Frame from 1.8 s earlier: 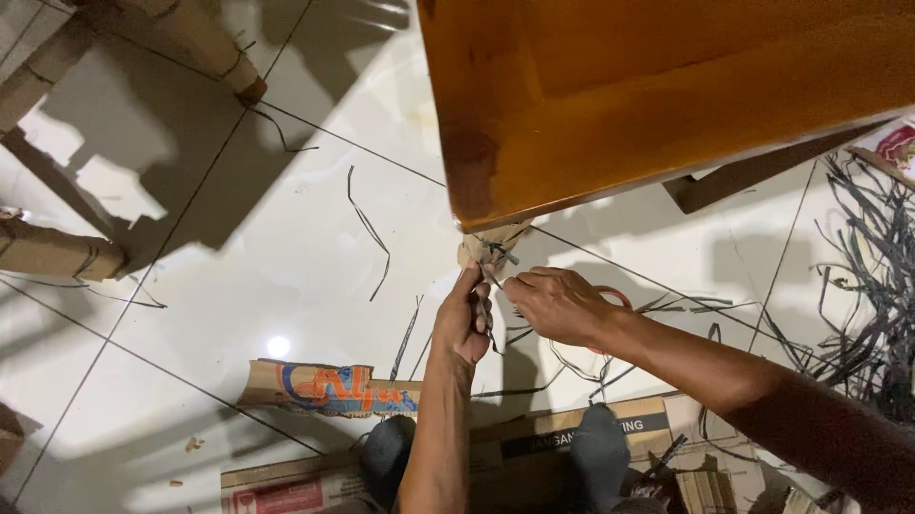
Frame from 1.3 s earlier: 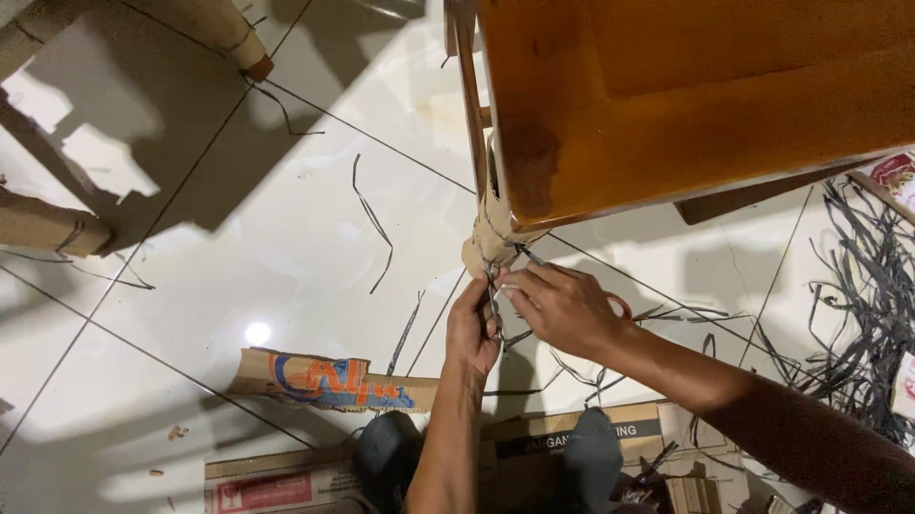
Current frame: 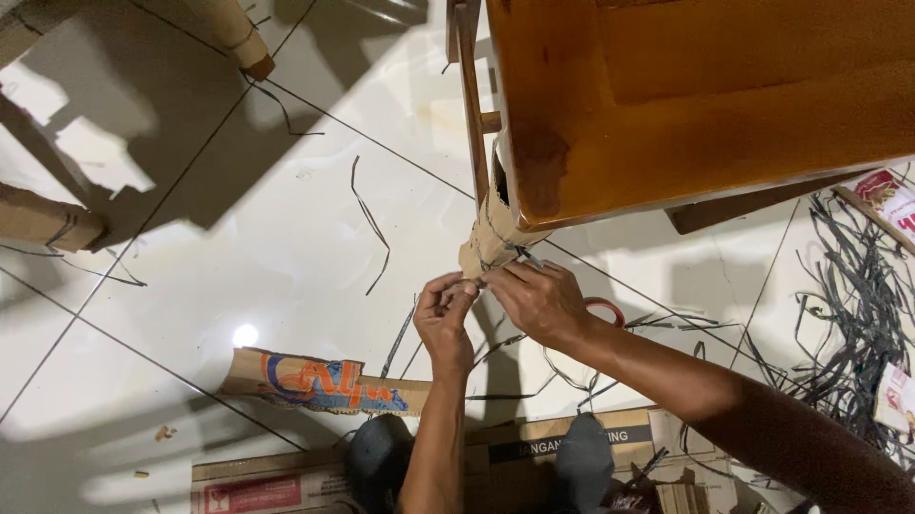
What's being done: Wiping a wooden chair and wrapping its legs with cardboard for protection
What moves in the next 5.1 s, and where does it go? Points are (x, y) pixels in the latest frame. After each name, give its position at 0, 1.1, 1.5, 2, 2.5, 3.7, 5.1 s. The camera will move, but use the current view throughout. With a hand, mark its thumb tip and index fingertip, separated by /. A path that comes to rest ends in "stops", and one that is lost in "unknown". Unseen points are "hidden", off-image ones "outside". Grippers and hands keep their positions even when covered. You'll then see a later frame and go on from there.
left hand: (469, 285)/(455, 274) (476, 269)/(479, 274) (474, 267)/(478, 272) (480, 278)/(483, 275) (472, 268)/(477, 267) (467, 247)/(473, 250) (480, 265)/(482, 269)
right hand: (489, 281)/(482, 274) (482, 278)/(489, 274) (488, 278)/(484, 271) (484, 279)/(482, 269) (488, 276)/(494, 279) (520, 321)/(507, 323) (513, 384)/(498, 381)

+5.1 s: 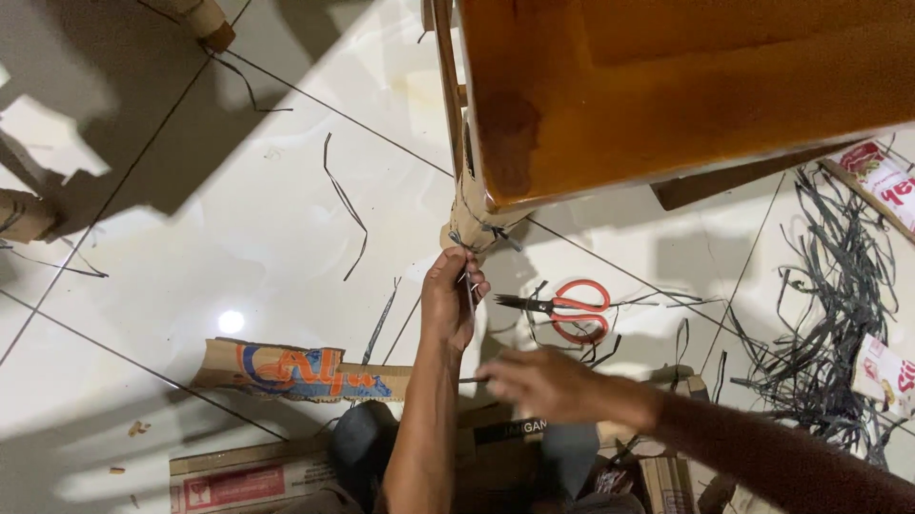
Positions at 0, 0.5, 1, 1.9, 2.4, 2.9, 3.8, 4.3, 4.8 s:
red-handled scissors: (559, 308) (555, 311) (560, 313) (630, 314) (746, 268) (576, 337) (514, 308) (498, 294) (494, 289)
left hand: (464, 254)/(466, 258) (460, 262)/(462, 268) (457, 263)/(455, 274) (451, 265)/(446, 278) (439, 270)/(440, 279) (459, 270)/(458, 271) (450, 267)/(450, 272) stops
right hand: (500, 375)/(485, 372) (588, 319)/(575, 300) (583, 337)/(577, 319) (625, 344)/(629, 312) (717, 294)/(751, 296) (585, 354)/(569, 331) (529, 317)/(513, 322) (505, 303)/(499, 309) (502, 301)/(492, 304)

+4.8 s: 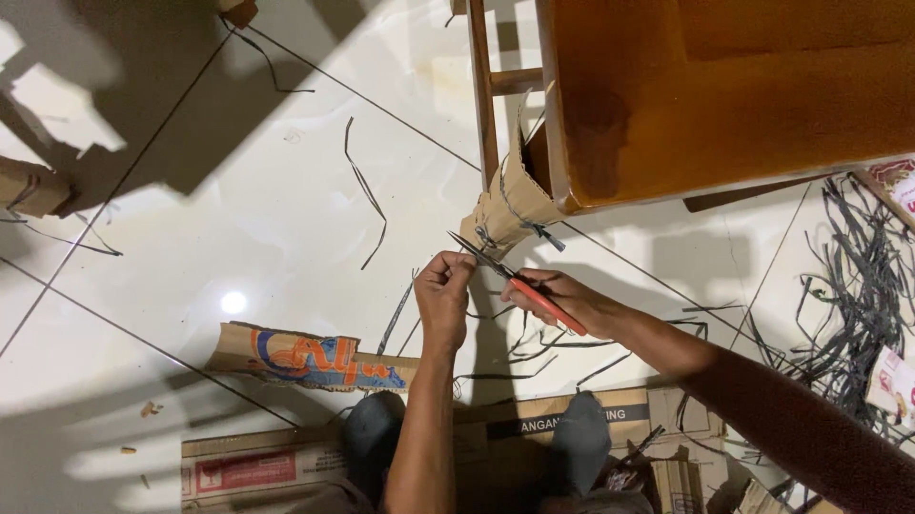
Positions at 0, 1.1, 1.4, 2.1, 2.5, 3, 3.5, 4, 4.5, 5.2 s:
red-handled scissors: (520, 286) (525, 291) (556, 300) (634, 274) (644, 281) stops
black plastic string: (482, 241) (489, 239) (500, 243) stops
black plastic string length: hidden hidden (451, 271) (491, 293) (513, 293) (518, 263) (505, 264) (528, 274) (509, 253) (483, 224)
left hand: (473, 261)/(473, 264) (464, 265)/(465, 266) (442, 264)/(442, 265) (483, 274)/(485, 277) (481, 266)/(475, 263) (516, 241)/(471, 199) (508, 253)/(492, 218) (525, 263)/(503, 232) (538, 265)/(506, 210) (493, 220)/(502, 216)
right hand: (526, 298)/(513, 299) (528, 301)/(522, 298) (556, 323)/(553, 303) (608, 299)/(609, 284) (577, 315)/(565, 314) (519, 262)/(523, 249) (507, 253)/(508, 258) (537, 268)/(535, 258) (545, 273)/(545, 264) (535, 267)/(544, 269)

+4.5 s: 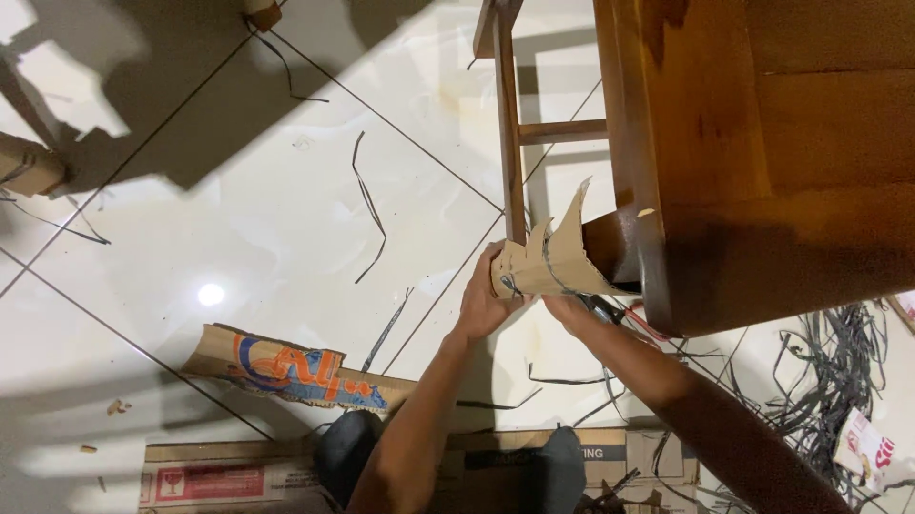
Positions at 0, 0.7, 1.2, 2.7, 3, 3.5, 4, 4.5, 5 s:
black plastic string length: (503, 282) (480, 250) (461, 309) (509, 329) (509, 334) (507, 316) (505, 317) (502, 316) (512, 312)
left hand: (532, 300)/(505, 242) (491, 250)/(501, 246) (475, 296)/(479, 291) (512, 317)/(514, 316) (508, 320)/(511, 318) (509, 330)/(512, 325) (500, 328)/(504, 324) stops
right hand: (535, 305)/(536, 296) (526, 298)/(534, 301) (528, 303)/(535, 315) (519, 361)/(508, 352) (515, 376)/(517, 380) (510, 315)/(508, 309) (512, 326)/(509, 325) (509, 340)/(503, 336) (516, 309)/(519, 306)

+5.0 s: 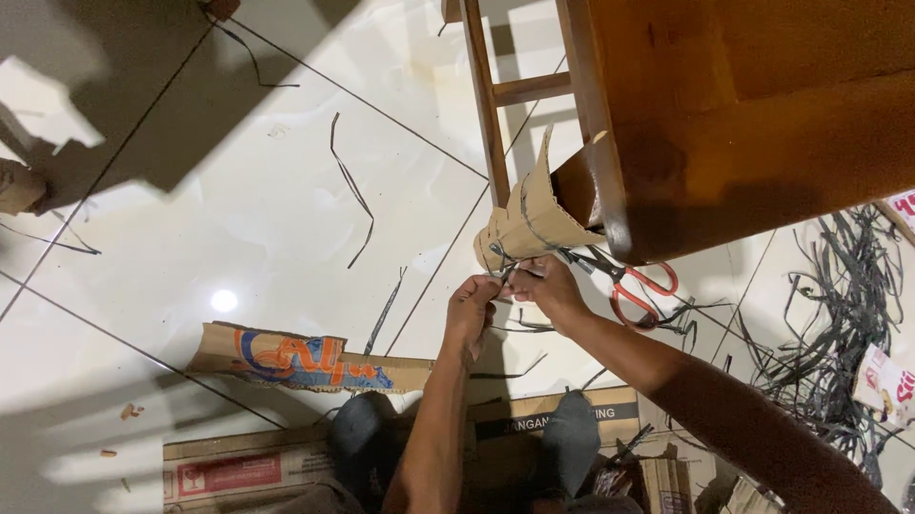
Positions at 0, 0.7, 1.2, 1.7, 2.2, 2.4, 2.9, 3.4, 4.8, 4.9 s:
black plastic string length: (508, 276) (503, 279) (500, 278) (500, 276) (502, 275) (500, 278) (499, 278) (486, 263) (496, 279) (496, 286)
left hand: (499, 287)/(500, 286) (505, 285)/(501, 289) (503, 286)/(499, 287) (497, 279)/(489, 277) (497, 275)/(490, 272) (496, 275)/(489, 273) (488, 272)/(486, 270) (456, 253)/(451, 246) (479, 274)/(483, 278) (484, 279)/(487, 279)
right hand: (511, 272)/(514, 270) (508, 275)/(502, 283) (495, 273)/(499, 289) (507, 279)/(508, 279) (515, 276)/(529, 265) (513, 283)/(515, 274) (514, 291)/(513, 285) (506, 287)/(501, 281) (528, 297)/(519, 294) (524, 300)/(515, 297)

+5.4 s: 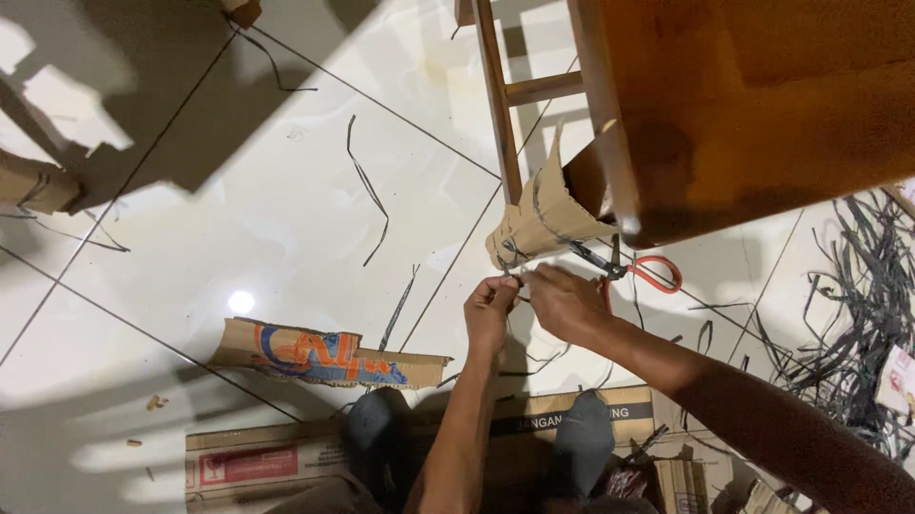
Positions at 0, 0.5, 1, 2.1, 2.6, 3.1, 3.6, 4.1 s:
black plastic string length: (515, 281) (510, 277) (503, 274) (493, 266) stops
left hand: (516, 283)/(515, 285) (506, 286)/(510, 284) (502, 277)/(507, 274) (492, 277)/(495, 282) (493, 263)/(496, 269) (494, 267)/(498, 267) (493, 268)/(496, 268) (492, 274)/(492, 267)
right hand: (531, 295)/(525, 287) (515, 271)/(517, 276) (508, 279)/(498, 272) (506, 277)/(496, 268) (501, 274)/(503, 272) (500, 271)/(510, 269) (507, 265)/(514, 279) (494, 265)/(502, 276)

